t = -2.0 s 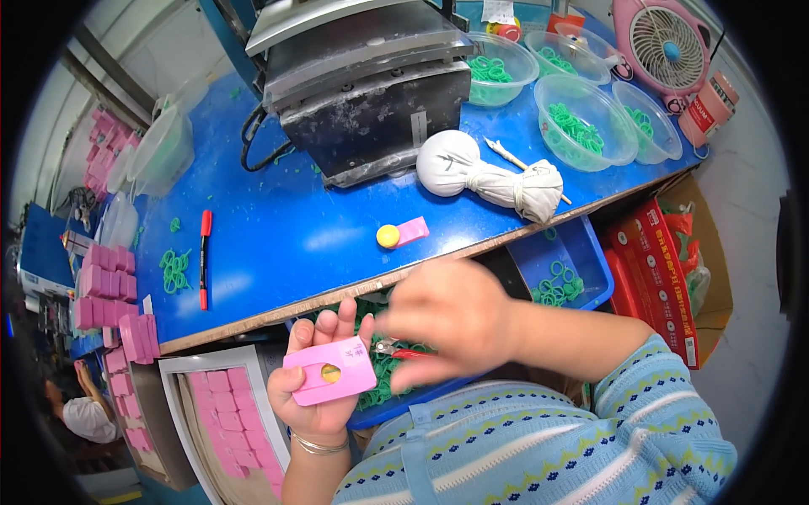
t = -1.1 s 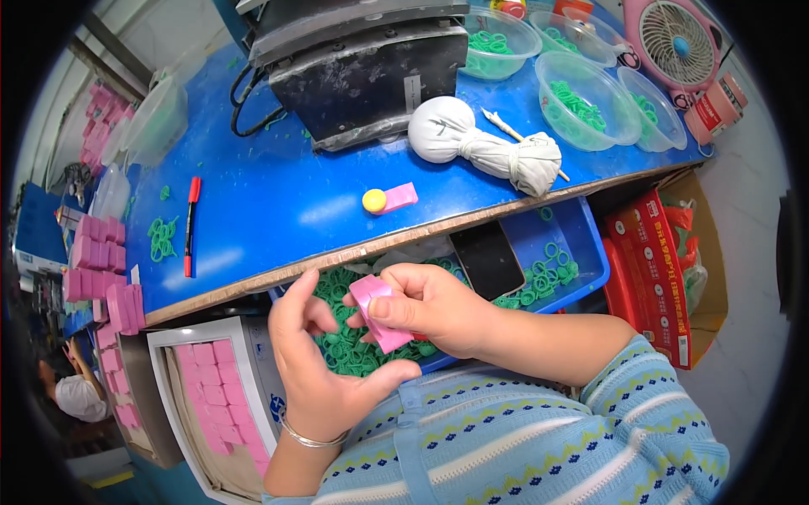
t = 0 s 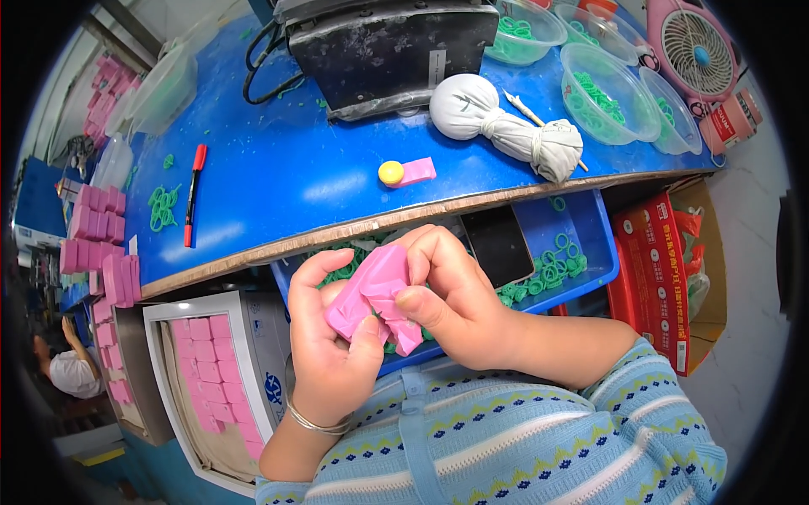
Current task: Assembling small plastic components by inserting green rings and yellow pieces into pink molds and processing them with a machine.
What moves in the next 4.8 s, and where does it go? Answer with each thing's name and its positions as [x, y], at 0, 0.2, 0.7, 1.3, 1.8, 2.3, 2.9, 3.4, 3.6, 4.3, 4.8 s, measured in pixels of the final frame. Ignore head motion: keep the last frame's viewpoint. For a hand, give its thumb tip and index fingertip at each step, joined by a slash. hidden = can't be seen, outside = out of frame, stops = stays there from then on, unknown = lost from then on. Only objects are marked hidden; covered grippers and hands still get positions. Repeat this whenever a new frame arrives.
pink rubber mold: [374, 298] [375, 299] [389, 289] [310, 315] [336, 326] [337, 323] [308, 298] [361, 341] [357, 340] [366, 349] [366, 350]
green plastic ring with stem: hidden hidden [385, 291] [291, 305] [315, 310] [337, 314] [363, 320] [361, 301] [349, 302] [350, 314] [352, 317]
left hand: [372, 319]/[336, 250] [370, 321]/[340, 257] [417, 339]/[359, 258] [224, 276]/[307, 245] [275, 270]/[318, 257] [268, 271]/[342, 257] [333, 320]/[289, 262] [367, 314]/[352, 281] [347, 311]/[344, 286] [371, 337]/[343, 284] [376, 340]/[342, 289]
right hand: [392, 302]/[410, 280] [398, 295]/[410, 275] [429, 236]/[388, 264] [388, 376]/[403, 356] [361, 340]/[338, 309] [377, 297]/[381, 286] [357, 338]/[358, 326] [372, 311]/[366, 286] [384, 304]/[378, 285] [389, 305]/[387, 296] [387, 314]/[381, 302]

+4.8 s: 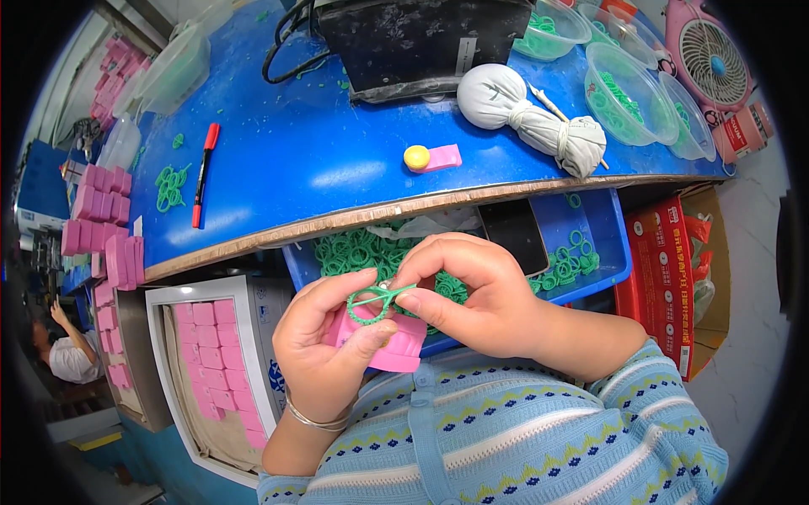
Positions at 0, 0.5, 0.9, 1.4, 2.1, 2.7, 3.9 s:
pink rubber mold: [383, 340] [381, 338] [381, 339] [374, 336] [344, 339] [346, 337] [352, 339]
left hand: [394, 330]/[361, 275] [391, 325]/[354, 268] [393, 330]/[357, 279] [370, 310]/[360, 273] [361, 305]/[363, 283] [357, 308]/[365, 283] [357, 312]/[365, 290]
right hand: [408, 303]/[402, 290] [406, 301]/[400, 288] [407, 306]/[399, 290] [409, 307]/[406, 289] [404, 325]/[402, 306] stops

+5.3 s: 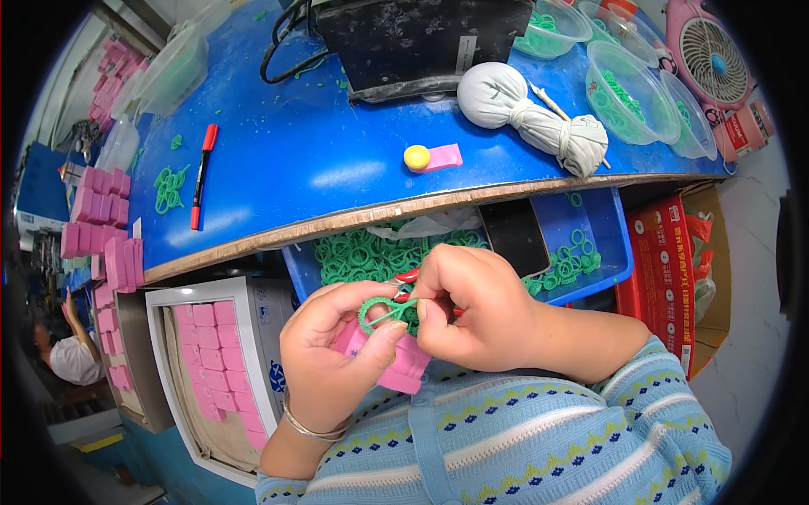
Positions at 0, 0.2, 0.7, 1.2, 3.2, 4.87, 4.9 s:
pink rubber mold: [388, 357] [389, 355] [380, 349] [362, 348] [354, 349] [290, 303] [297, 292]
green plastic ring with stem: [380, 316] [380, 319] [381, 309] [390, 313] [391, 314] [505, 215] [569, 173]
left hand: [398, 330]/[386, 291] [400, 331]/[388, 294] [384, 324]/[377, 287] [369, 320]/[381, 296] [373, 322]/[378, 296] [246, 266]/[295, 264] [251, 270]/[299, 265]
right hand: [423, 311]/[431, 302] [417, 301]/[429, 300] [406, 322]/[414, 306] [406, 331]/[412, 313] unknown

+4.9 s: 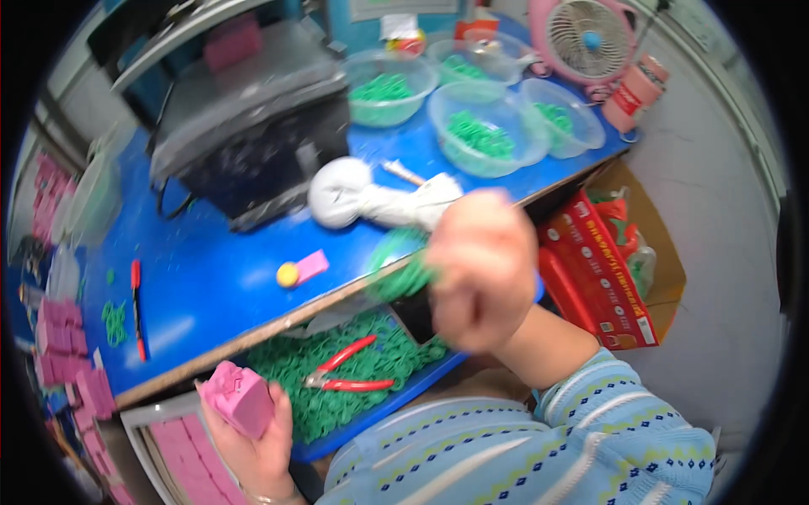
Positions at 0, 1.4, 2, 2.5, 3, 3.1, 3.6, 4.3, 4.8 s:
pink rubber mold: [239, 399] [303, 404] [315, 406] [327, 411] [346, 421] [346, 426] [329, 412] [317, 407] [316, 397]
pink insert with yellow knob: [301, 269] [307, 269] [299, 383] [310, 392] [316, 393] stops
left hand: [197, 387]/[233, 377] [308, 389]/[291, 364] [309, 393]/[282, 382] [315, 402]/[307, 368] [336, 406]/[322, 381] [345, 408]/[329, 388] [340, 407]/[314, 382] [311, 398]/[291, 377] [315, 400]/[295, 364]
right hand: [431, 266]/[434, 258] [334, 277]/[321, 256] [339, 381]/[307, 369] [347, 395]/[325, 379] [312, 413]/[322, 376] [309, 395]/[326, 373] [309, 398]/[312, 378] [322, 406]/[315, 377] [322, 400]/[326, 378]

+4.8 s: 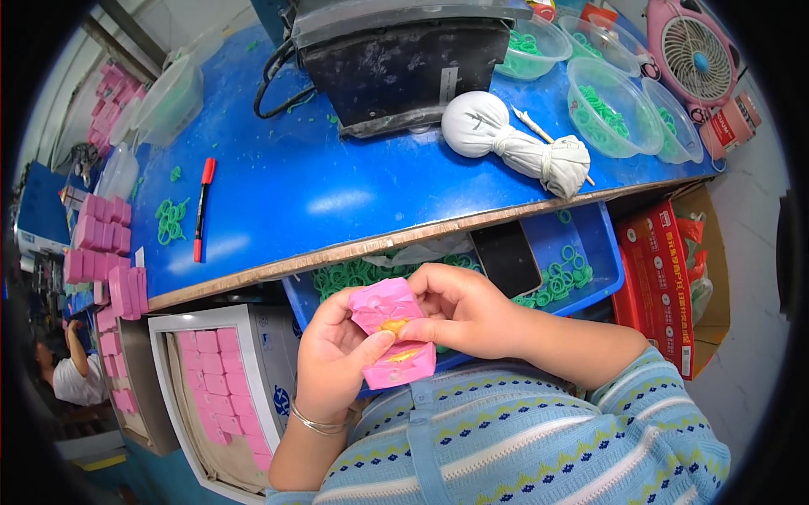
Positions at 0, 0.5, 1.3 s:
pink rubber mold: [392, 332] [388, 341] [358, 321]
left hand: [391, 334]/[377, 291] [394, 332]/[390, 293] [351, 307]/[335, 280]
right hand: [400, 336]/[406, 314] [403, 332]/[405, 311] [417, 363]/[410, 350]

